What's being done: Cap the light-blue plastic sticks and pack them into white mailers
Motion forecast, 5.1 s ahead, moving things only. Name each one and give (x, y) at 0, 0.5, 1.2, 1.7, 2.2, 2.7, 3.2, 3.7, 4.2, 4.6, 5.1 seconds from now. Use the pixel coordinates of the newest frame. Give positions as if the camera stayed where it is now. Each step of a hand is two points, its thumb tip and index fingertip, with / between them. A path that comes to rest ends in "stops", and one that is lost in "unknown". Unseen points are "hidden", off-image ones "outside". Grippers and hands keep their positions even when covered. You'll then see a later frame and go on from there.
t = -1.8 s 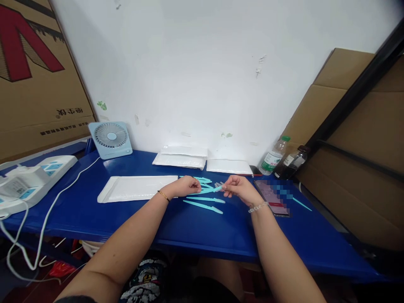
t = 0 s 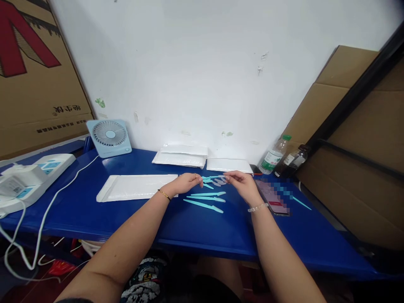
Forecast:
light-blue plastic stick: (210, 178) (205, 191) hidden hidden hidden hidden hidden hidden hidden hidden hidden
light-blue plastic stick: hidden (200, 183) (202, 184) (206, 188) (200, 191) (200, 191) hidden hidden hidden hidden hidden
light-blue plastic stick: hidden hidden hidden hidden hidden hidden hidden (202, 179) (205, 178) (206, 178) (206, 187)
left hand: (203, 178)/(202, 188) (197, 184)/(197, 183) (198, 183)/(197, 182) (203, 188)/(200, 187) (195, 179)/(195, 179) (195, 176)/(196, 180) (195, 177)/(196, 181) (196, 178)/(196, 182) (198, 177)/(197, 180) (197, 177)/(197, 180) (202, 185)/(200, 187)
right hand: (226, 177)/(224, 175) (221, 186)/(219, 186) (221, 191)/(223, 192) (217, 191)/(219, 192) (223, 186)/(223, 186) (222, 190)/(222, 187) (224, 187)/(224, 185) (224, 186)/(225, 186) (224, 180)/(225, 181) (222, 180)/(224, 178) (218, 187)/(218, 185)

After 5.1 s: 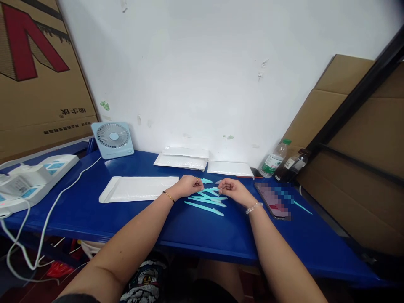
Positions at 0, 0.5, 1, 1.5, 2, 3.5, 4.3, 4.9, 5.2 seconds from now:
bunch of light-blue plastic sticks: (206, 199) (206, 199) (206, 199) (206, 199) (206, 199) (208, 204) (210, 212) (202, 214) (203, 251)
left hand: (203, 187)/(201, 189) (195, 182)/(195, 184) (196, 179)/(196, 183) (199, 179)/(198, 179) (194, 181)/(194, 181) (205, 201)/(207, 202) (217, 212)/(216, 207) (217, 216)/(213, 223) unknown
right hand: (219, 189)/(219, 188) (223, 187)/(223, 188) (221, 185)/(221, 187) (226, 182)/(225, 182) (224, 185)/(224, 186) (211, 209)/(212, 204) (202, 204)/(195, 188) (199, 207)/(199, 179) (198, 241)/(190, 239)

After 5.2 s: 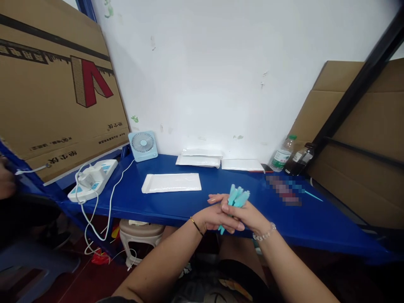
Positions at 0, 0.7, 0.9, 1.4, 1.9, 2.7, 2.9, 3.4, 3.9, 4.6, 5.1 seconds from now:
white bubble mailer: (172, 183) (190, 166) (204, 173) (217, 192) (245, 176) (229, 196) (226, 192) (230, 190) (246, 161) stops
white bubble mailer: (201, 153) (201, 153) (201, 153) (201, 153) (201, 153) (201, 153) (201, 153) (201, 153) (201, 153) (197, 155) (209, 164)
bunch of light-blue plastic sticks: (234, 205) (246, 191) (240, 191) (254, 189) (304, 155) hidden hidden hidden hidden hidden hidden
right hand: (227, 205)/(220, 206) (234, 190)/(234, 185) (226, 190)/(228, 187) (243, 189)/(249, 194) (302, 144)/(285, 155) (235, 167)/(231, 157) (233, 164)/(232, 150) (242, 166)/(241, 168) (261, 156)/(265, 159) (221, 163)/(215, 160) (228, 193)/(225, 169)

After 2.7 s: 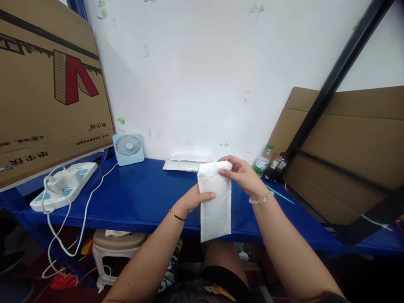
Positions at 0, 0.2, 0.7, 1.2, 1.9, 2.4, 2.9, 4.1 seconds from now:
white bubble mailer: (215, 200) (213, 196) (216, 194) (231, 168) stops
white bubble mailer: (190, 157) (190, 157) (190, 157) (190, 157) (180, 146) (200, 152) (210, 148) (200, 152)
bunch of light-blue plastic sticks: hidden hidden hidden hidden hidden (215, 185) (209, 190) (209, 191)
left hand: (217, 193)/(221, 180) (211, 173)/(207, 164) (210, 167)/(209, 168) (189, 168)/(188, 169) (186, 163)/(187, 164) (196, 158)/(188, 153) (200, 141)/(188, 136) (190, 138)/(184, 139)
right hand: (222, 172)/(218, 162) (220, 169)/(219, 156) (228, 171)/(227, 173) (244, 163)/(248, 166) (208, 169)/(203, 166) (215, 198)/(212, 175) (210, 192)/(206, 183) (216, 181)/(213, 176)

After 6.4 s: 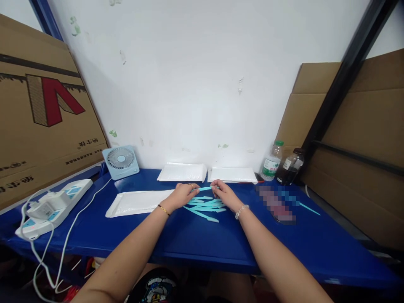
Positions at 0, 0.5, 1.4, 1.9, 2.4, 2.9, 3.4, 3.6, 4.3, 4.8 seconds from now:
left hand: (198, 191)/(199, 190) (194, 194)/(193, 190) (195, 198)/(193, 193) (201, 190)/(199, 192) (205, 203)/(202, 198) (195, 187)/(193, 188) (203, 203)/(201, 200) (202, 199)/(200, 199) (204, 207)/(202, 206) (200, 201)/(198, 197)
right hand: (213, 188)/(212, 187) (218, 191)/(218, 190) (223, 189)/(225, 192) (209, 190)/(212, 195) (217, 202)/(219, 202) (223, 187)/(225, 189) (214, 206)/(217, 205) (216, 201)/(218, 201) (218, 209)/(220, 209) (222, 195)/(224, 194)

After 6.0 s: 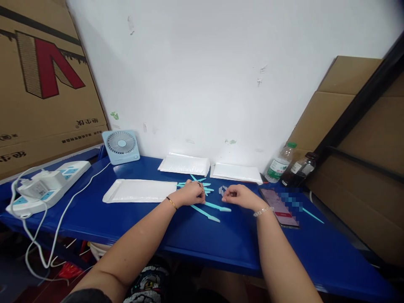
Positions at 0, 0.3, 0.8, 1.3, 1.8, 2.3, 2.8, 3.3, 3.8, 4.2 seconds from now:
light-blue plastic stick: (205, 213) (205, 213) (206, 214) (208, 189) hidden hidden hidden hidden hidden hidden
left hand: (205, 203)/(203, 204) (205, 190)/(202, 190) (202, 212)/(201, 204) (202, 190)/(200, 191) (201, 184)/(200, 188) (203, 183)/(203, 187) (204, 183)/(204, 187) (204, 182)/(203, 187) stops
right hand: (224, 199)/(226, 201) (224, 193)/(225, 198) (230, 187)/(230, 191) (222, 192)/(225, 198) (234, 188)/(232, 189) (244, 183)/(247, 178) (246, 187)/(255, 180) (243, 184)/(245, 179) (227, 189)/(228, 191) (222, 184)/(220, 186)

